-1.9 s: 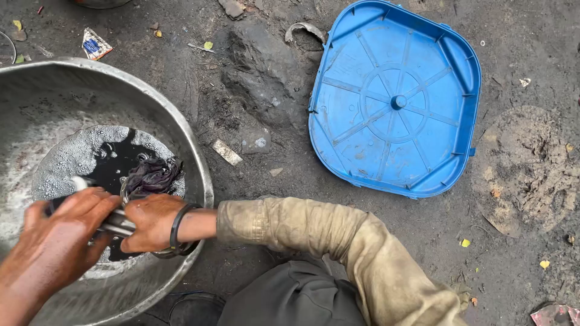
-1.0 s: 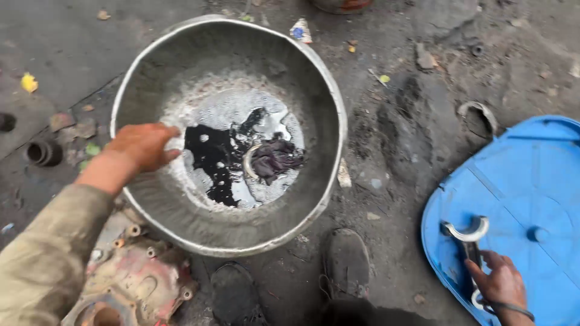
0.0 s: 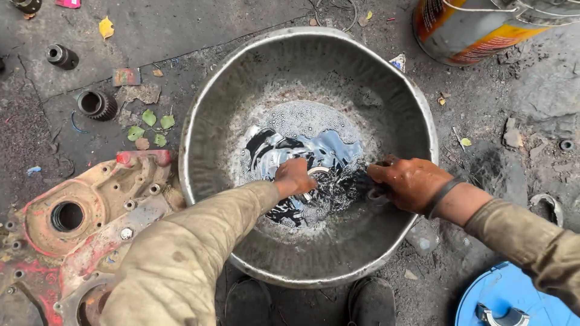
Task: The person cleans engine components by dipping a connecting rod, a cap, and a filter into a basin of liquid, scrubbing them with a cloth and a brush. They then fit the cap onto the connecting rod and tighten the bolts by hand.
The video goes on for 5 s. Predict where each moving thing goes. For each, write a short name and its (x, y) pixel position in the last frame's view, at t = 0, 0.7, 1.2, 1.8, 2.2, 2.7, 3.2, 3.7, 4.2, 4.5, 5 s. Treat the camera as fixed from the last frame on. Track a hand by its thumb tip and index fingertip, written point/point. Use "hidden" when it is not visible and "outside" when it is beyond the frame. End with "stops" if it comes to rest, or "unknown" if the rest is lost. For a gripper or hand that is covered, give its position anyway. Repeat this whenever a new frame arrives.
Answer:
curved rod cap with bolts: (317, 172) (290, 174) (327, 170) (320, 203) (309, 205) (293, 208) (299, 203) (310, 211) (294, 206) (309, 188) (302, 203)
dark wet cloth: (373, 184) (327, 165) (316, 137) (330, 169) (317, 169) (325, 171) (310, 168) (325, 142) (318, 172) (296, 171) (306, 183)
left hand: (310, 183)/(300, 172) (291, 184)/(278, 164) (341, 169)/(323, 157) (285, 175)/(319, 179) (289, 165)/(310, 158) (253, 161)/(278, 175) (255, 164)/(279, 164) (262, 162)/(285, 179) (247, 159)/(274, 170) (259, 161)/(267, 153) (246, 151)/(271, 155)
right hand: (392, 191)/(372, 175) (326, 172)/(326, 154) (319, 140)/(316, 120) (330, 177)/(323, 158) (315, 194)/(307, 171) (335, 188)/(319, 170) (307, 183)/(311, 150) (321, 143)/(317, 129) (313, 169)/(308, 154) (287, 182)/(274, 172) (325, 176)/(307, 173)

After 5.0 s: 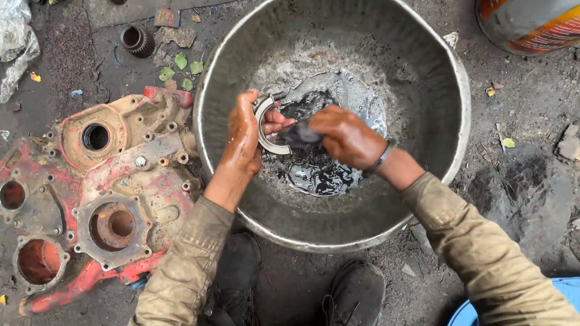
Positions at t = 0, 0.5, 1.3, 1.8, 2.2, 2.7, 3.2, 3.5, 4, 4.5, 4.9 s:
curved rod cap with bolts: (261, 127) (250, 128) (268, 137) (255, 139) (274, 148) (264, 142) (256, 110) (261, 115) (281, 112) (267, 98) (297, 103)
dark wet cloth: (301, 134) (324, 149) (308, 142) (325, 153) (288, 105) (338, 118) (323, 135) (309, 133) (337, 119) (318, 134) (326, 121)
left hand: (250, 90)/(278, 102) (244, 90)/(266, 102) (268, 99)/(292, 109) (243, 95)/(273, 116) (261, 98)/(279, 112) (247, 92)/(271, 112) (227, 76)/(262, 92) (242, 90)/(266, 102) (238, 95)/(267, 96) (253, 93)/(241, 86) (262, 93)/(284, 87)
right hand: (329, 137)/(310, 129) (325, 153)/(320, 134) (307, 151)/(317, 136) (328, 158)/(322, 143) (290, 109)/(293, 90) (335, 97)/(343, 102) (331, 133)/(324, 121) (308, 142)/(303, 128) (344, 101)/(343, 116) (317, 143)/(318, 132) (313, 111)/(323, 101)

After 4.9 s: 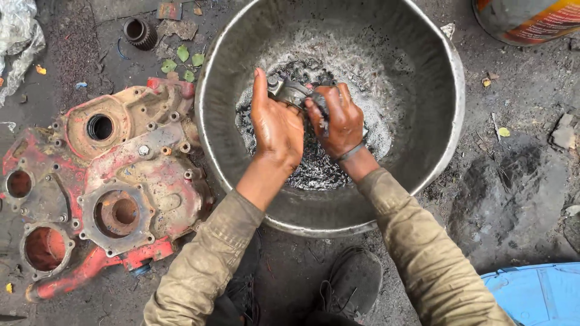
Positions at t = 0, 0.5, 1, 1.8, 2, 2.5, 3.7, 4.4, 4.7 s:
curved rod cap with bolts: (290, 90) (297, 113) (294, 103) (278, 118) (274, 121) (265, 130) (284, 112) (290, 112) (280, 107)
dark wet cloth: (319, 107) (340, 122) (309, 96) (322, 115) (323, 114) (307, 82) (288, 27) (306, 30) (282, 5)
left hand: (255, 78)/(278, 73) (286, 99)/(286, 77) (296, 107)/(297, 102) (324, 134)/(315, 142) (324, 134)/(310, 139) (287, 109)/(297, 103) (280, 70)/(301, 78) (309, 72)/(312, 85) (273, 51)/(295, 73)
right hand: (306, 96)/(316, 87) (339, 138)/(333, 119) (306, 99)/(307, 89) (331, 89)/(326, 82) (328, 103)/(323, 102) (299, 89)/(299, 54) (250, 30)/(287, 33) (292, 37)/(294, 11) (257, 22)/(266, 4)

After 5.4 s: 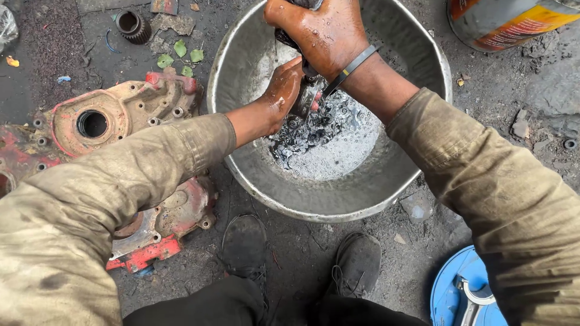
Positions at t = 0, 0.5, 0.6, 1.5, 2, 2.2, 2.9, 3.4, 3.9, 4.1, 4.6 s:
curved rod cap with bolts: (304, 95) (295, 92) (292, 93) (292, 91) (303, 98) (301, 95) (277, 70) (283, 109) (303, 101) (307, 93) (315, 59)
dark wet cloth: (295, 27) (323, 31) (328, 33) (334, 36) (303, 41) (294, 44) (338, 106) (296, 110) (360, 78) (334, 102) (334, 119)
left hand: (310, 63)/(321, 65) (290, 50)/(304, 63) (289, 49)/(305, 64) (288, 37)/(302, 58) (296, 50)/(320, 62) (296, 45)/(316, 63) (280, 31)/(292, 35) (271, 52)/(287, 64) (280, 36)/(299, 65) (265, 23)/(295, 56) (300, 44)/(333, 51)
right hand: (270, 17)/(274, 18) outside outside outside/(334, 3) outside/(301, 17) (305, 1)/(298, 18) (325, 120)/(336, 113) (311, 125)/(290, 107) (362, 91)/(364, 64) (315, 128)/(325, 91) (319, 69)/(323, 78)

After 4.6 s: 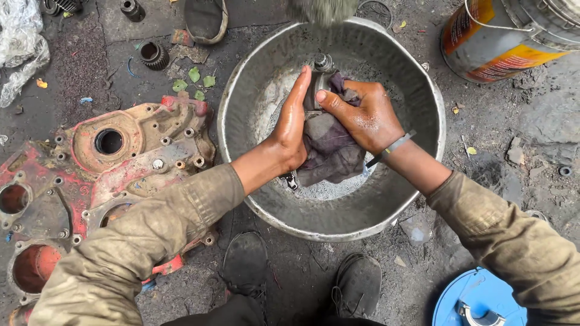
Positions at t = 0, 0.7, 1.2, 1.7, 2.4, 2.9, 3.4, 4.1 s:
curved rod cap with bolts: (317, 86) (324, 105) (319, 112) (309, 104) (346, 131) (345, 129) (334, 125) (324, 118)
dark wet cloth: (331, 145) (316, 134) (325, 159) (357, 172) (373, 180) stops
left hand: (302, 73)/(334, 79) (293, 102)/(318, 108) (291, 92)/(321, 98) (276, 67)/(323, 102) (315, 90)/(362, 132) (312, 85)/(365, 126) (301, 83)/(357, 115) (293, 81)/(344, 109)
right hand: (320, 97)/(323, 104) (330, 160)/(315, 141) (343, 182)/(328, 173) (362, 198)/(345, 178) (348, 196)/(365, 177) (346, 185)/(351, 175) (395, 176)/(391, 179) (397, 188)/(393, 197)

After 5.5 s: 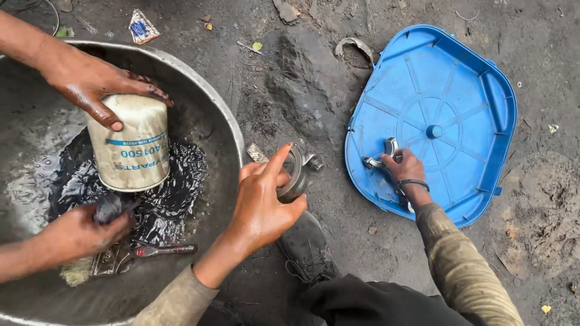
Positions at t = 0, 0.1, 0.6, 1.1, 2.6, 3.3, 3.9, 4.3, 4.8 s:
steel connecting rod: (395, 177) (393, 179) (395, 161) (324, 192) (293, 181) (301, 169) (270, 187) (272, 191) (229, 213)
curved rod cap with bolts: (295, 172) (301, 172) (279, 179) (189, 187) (193, 209) (188, 220) (197, 208) (196, 219) (141, 245)
left hand: (300, 196)/(285, 141) (314, 194)/(297, 145) (283, 176)/(283, 180) (176, 163)/(215, 163) (157, 172)/(202, 190) (136, 209)/(204, 204) (165, 187)/(196, 165) (159, 195)/(199, 147) (126, 208)/(121, 202)
right hand: (381, 157)/(397, 158) (377, 160)/(393, 161) (388, 170)/(400, 153) (309, 223)/(303, 198) (275, 213)/(253, 165) (287, 194)/(265, 162) (247, 206)/(237, 172) (250, 211)/(239, 178) (211, 242)/(202, 206)

